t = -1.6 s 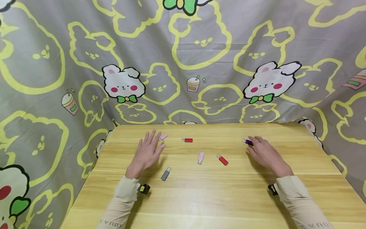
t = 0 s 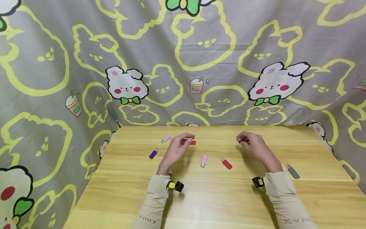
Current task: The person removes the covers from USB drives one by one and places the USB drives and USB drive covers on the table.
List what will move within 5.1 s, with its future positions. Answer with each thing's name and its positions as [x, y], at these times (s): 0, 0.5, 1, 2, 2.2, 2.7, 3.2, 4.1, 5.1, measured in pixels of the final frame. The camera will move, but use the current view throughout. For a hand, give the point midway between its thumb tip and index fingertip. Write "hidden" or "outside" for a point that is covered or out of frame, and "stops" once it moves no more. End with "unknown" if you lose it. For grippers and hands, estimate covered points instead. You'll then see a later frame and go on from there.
purple USB drive: [241, 141] [224, 144] [212, 145] [208, 146] [208, 146] [207, 148] [211, 148] [213, 137] [214, 137]
clear USB cap: hidden [220, 142] [208, 143] [205, 145] [205, 144] [204, 146] [196, 146] [195, 144] [202, 138]
left hand: [193, 138] [196, 140] [203, 144] [206, 146] [206, 146] [205, 147] [197, 145] [196, 146] [203, 138]
right hand: [241, 141] [224, 144] [213, 146] [208, 147] [208, 147] [207, 149] [212, 149] [215, 135] [221, 131]

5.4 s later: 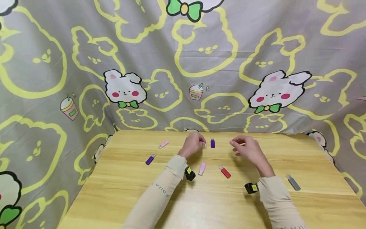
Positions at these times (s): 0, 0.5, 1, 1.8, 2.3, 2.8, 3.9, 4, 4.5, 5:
gray USB drive: [293, 183] [293, 183] [293, 183] [293, 183] [290, 175] [287, 169] [228, 156] [225, 157] [213, 159] [212, 161]
clear USB cap: [288, 176] [288, 176] [288, 176] [288, 176] [285, 172] [283, 168] [224, 154] [221, 154] [210, 157] [209, 160]
left hand: [205, 144] [206, 144] [204, 140] [185, 143] [177, 142] [180, 145] [200, 152] [202, 154] [210, 158] [210, 160]
right hand: [231, 142] [251, 150] [269, 149] unknown

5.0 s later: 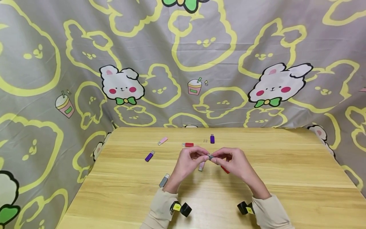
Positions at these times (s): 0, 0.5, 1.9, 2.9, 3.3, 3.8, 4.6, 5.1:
gray USB drive: [211, 157] [210, 158] [229, 144] [226, 139] stops
clear USB cap: [208, 156] [207, 157] [199, 151] [210, 145] [218, 140] [221, 140] stops
left hand: [210, 157] [208, 157] [199, 152] [212, 146] [219, 140] [222, 140] [215, 135] [197, 144]
right hand: [212, 159] [211, 160] [230, 144] [230, 136] [238, 142] [240, 144] [234, 156] [226, 165]

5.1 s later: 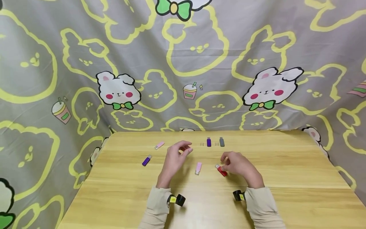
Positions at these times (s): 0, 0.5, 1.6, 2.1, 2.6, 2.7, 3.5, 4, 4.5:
red USB drive: [222, 170] [219, 168] [206, 160] [205, 159] [203, 159] [203, 159] [212, 153] [201, 143] [195, 142]
clear USB cap: [217, 166] [217, 166] [202, 159] [201, 158] [199, 158] [199, 158] [187, 152] [182, 151] [180, 151]
left hand: [193, 147] [187, 152] [200, 159] [201, 159] [200, 159] [200, 159] [187, 153] [183, 152] [182, 151]
right hand: [222, 168] [222, 171] [207, 163] [204, 162] [203, 161] [203, 161] [212, 155] [201, 140] [195, 139]

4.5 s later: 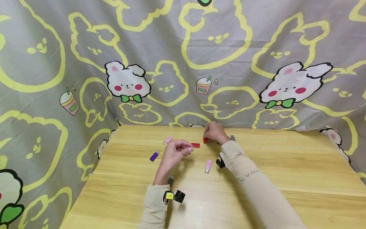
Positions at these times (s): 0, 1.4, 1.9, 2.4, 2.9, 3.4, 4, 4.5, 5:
pink USB drive: [209, 165] [209, 165] [209, 165] [209, 165] [208, 167] [207, 169] [202, 161] stops
clear USB cap: [192, 149] [198, 139] stops
clear USB cap: [207, 171] [207, 171] [207, 171] [207, 171] [207, 172] [206, 171] [199, 161] stops
left hand: [193, 149] [198, 140] [198, 139] [194, 137] [183, 143] [190, 153] [198, 159] stops
right hand: [206, 137] [221, 141] [227, 145] [218, 152] [208, 165] [208, 170] [201, 163] stops

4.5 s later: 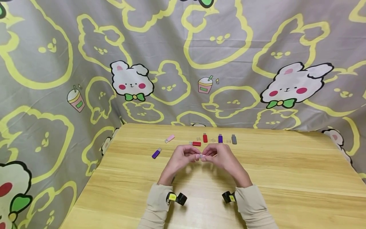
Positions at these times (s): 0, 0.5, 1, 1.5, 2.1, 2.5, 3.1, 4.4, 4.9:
pink USB drive: [202, 156] [202, 156] [202, 156] [209, 153] [195, 137] [191, 136] stops
clear USB cap: [199, 156] [200, 156] [199, 156] [185, 150] [181, 149] [180, 149] [180, 147] [185, 138] [185, 138]
left hand: [201, 156] [202, 157] [200, 157] [184, 150] [181, 149] [180, 149] [180, 148] [183, 132] [174, 140]
right hand: [202, 159] [203, 158] [203, 159] [209, 154] [196, 134] [190, 132] [191, 134] [199, 144] [194, 145]

